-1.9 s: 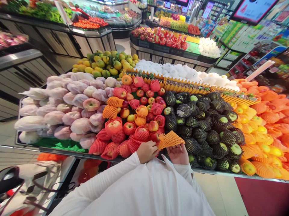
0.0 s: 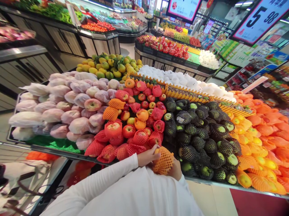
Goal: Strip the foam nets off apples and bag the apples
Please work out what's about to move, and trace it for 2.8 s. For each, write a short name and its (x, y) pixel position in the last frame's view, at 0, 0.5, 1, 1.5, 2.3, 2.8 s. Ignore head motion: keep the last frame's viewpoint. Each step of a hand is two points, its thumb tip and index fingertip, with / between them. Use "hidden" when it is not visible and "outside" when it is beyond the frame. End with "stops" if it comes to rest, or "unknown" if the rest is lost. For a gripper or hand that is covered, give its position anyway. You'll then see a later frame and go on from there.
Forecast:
orange foam net: (164, 161) (156, 151) (163, 158) (168, 155) (168, 154) (156, 134)
red-yellow apple: (160, 158) (156, 151) (160, 154) (167, 151) (168, 154) (155, 134)
left hand: (163, 155)/(163, 152) (154, 142)/(160, 144) (163, 167)/(160, 144) (162, 157)/(160, 157) (159, 149)/(155, 144) (155, 142)/(156, 130)

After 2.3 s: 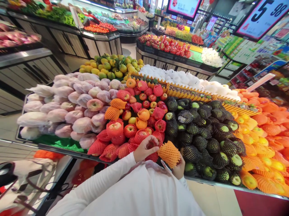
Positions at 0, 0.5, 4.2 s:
orange foam net: (169, 154) (157, 133) (152, 126)
red-yellow apple: (169, 154) (156, 133) (152, 126)
left hand: (160, 149)/(156, 144) (156, 141)/(157, 129) (149, 163)/(150, 164)
right hand: (165, 160)/(171, 150) (171, 154)/(173, 149) (146, 187)/(152, 160)

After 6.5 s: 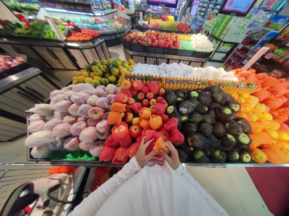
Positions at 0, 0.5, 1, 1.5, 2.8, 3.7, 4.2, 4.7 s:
orange foam net: (160, 145) (161, 151) (161, 150) (164, 152) (165, 150) (164, 152) (161, 153) (152, 148)
red-yellow apple: (129, 117) (129, 117) (129, 117) (129, 117) hidden (154, 149) (156, 153) (151, 149)
left hand: (155, 150)/(153, 139) (157, 156)/(158, 147) (156, 154)/(159, 152) (146, 139)/(149, 136) (134, 113)/(129, 107) (154, 146)/(154, 142) (158, 155)/(157, 145) (143, 143)/(153, 143)
right hand: (161, 150)/(160, 145) (166, 153)/(165, 148) (169, 154)/(161, 151) (165, 151)/(157, 144) (160, 158)/(162, 140) (153, 162)/(157, 143) (154, 164)/(156, 149) (163, 158)/(161, 155)

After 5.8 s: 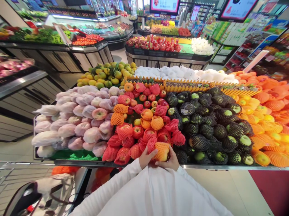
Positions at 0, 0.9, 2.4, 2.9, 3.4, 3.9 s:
orange foam net: (162, 152) hidden hidden (136, 121) stops
yellow-green apple: (137, 122) (137, 122) (127, 120) (157, 161) (155, 154) (153, 152)
red foam net: (138, 109) (131, 112) (117, 120) (156, 147) (163, 143) (163, 142)
left hand: (156, 149)/(156, 142) (132, 118)/(126, 110) (127, 121)/(119, 118) (153, 159)/(162, 154) (150, 148)/(158, 144) (148, 147)/(159, 154)
right hand: (157, 165)/(161, 145) (161, 156)/(164, 145) (163, 155)/(165, 147) (163, 152)/(161, 145) (170, 146)/(173, 148) (166, 146)/(166, 138)

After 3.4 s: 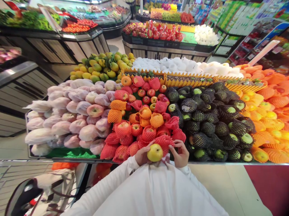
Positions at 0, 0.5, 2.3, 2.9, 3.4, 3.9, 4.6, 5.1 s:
yellow-green apple: (155, 152) (152, 152) (143, 139) (158, 148) (157, 153) (154, 155) (139, 125) (139, 128)
red foam net: (163, 143) (163, 142) (163, 153) (165, 156) (159, 153) (150, 153) (139, 129) (139, 128)
left hand: (150, 148)/(158, 142) (147, 146)/(158, 153) (139, 139)/(143, 135) (160, 154)/(159, 143) (155, 153)/(158, 144) unknown
right hand: (170, 146)/(173, 147) (166, 145)/(166, 137) (165, 151)/(159, 142) (159, 162)/(158, 149) (159, 159)/(158, 150) (156, 163)/(158, 148) (160, 154)/(159, 148) (160, 150)/(158, 147)

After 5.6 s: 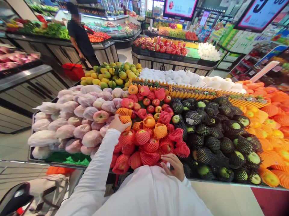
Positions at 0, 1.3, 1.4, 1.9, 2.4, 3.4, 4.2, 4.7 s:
apple in orange foam net: (126, 122) (135, 122) (138, 124) stops
red foam net: (182, 149) (184, 152) (183, 151) (176, 152) (177, 153) hidden (169, 171) (162, 164)
orange-red apple: hidden hidden (126, 122) (127, 122) (127, 122) (160, 164) (167, 174) (158, 165)
left hand: (133, 122)/(126, 116) (137, 123)/(130, 118) (140, 125)/(135, 123) (126, 124)/(127, 118) (129, 124)/(125, 120) (154, 163)/(157, 151) (158, 166)/(165, 161) (157, 166)/(161, 157)
right hand: (163, 162)/(160, 159) (185, 151)/(187, 145) (184, 151)/(185, 146) (179, 155)/(180, 150) (176, 152)/(175, 157) unknown

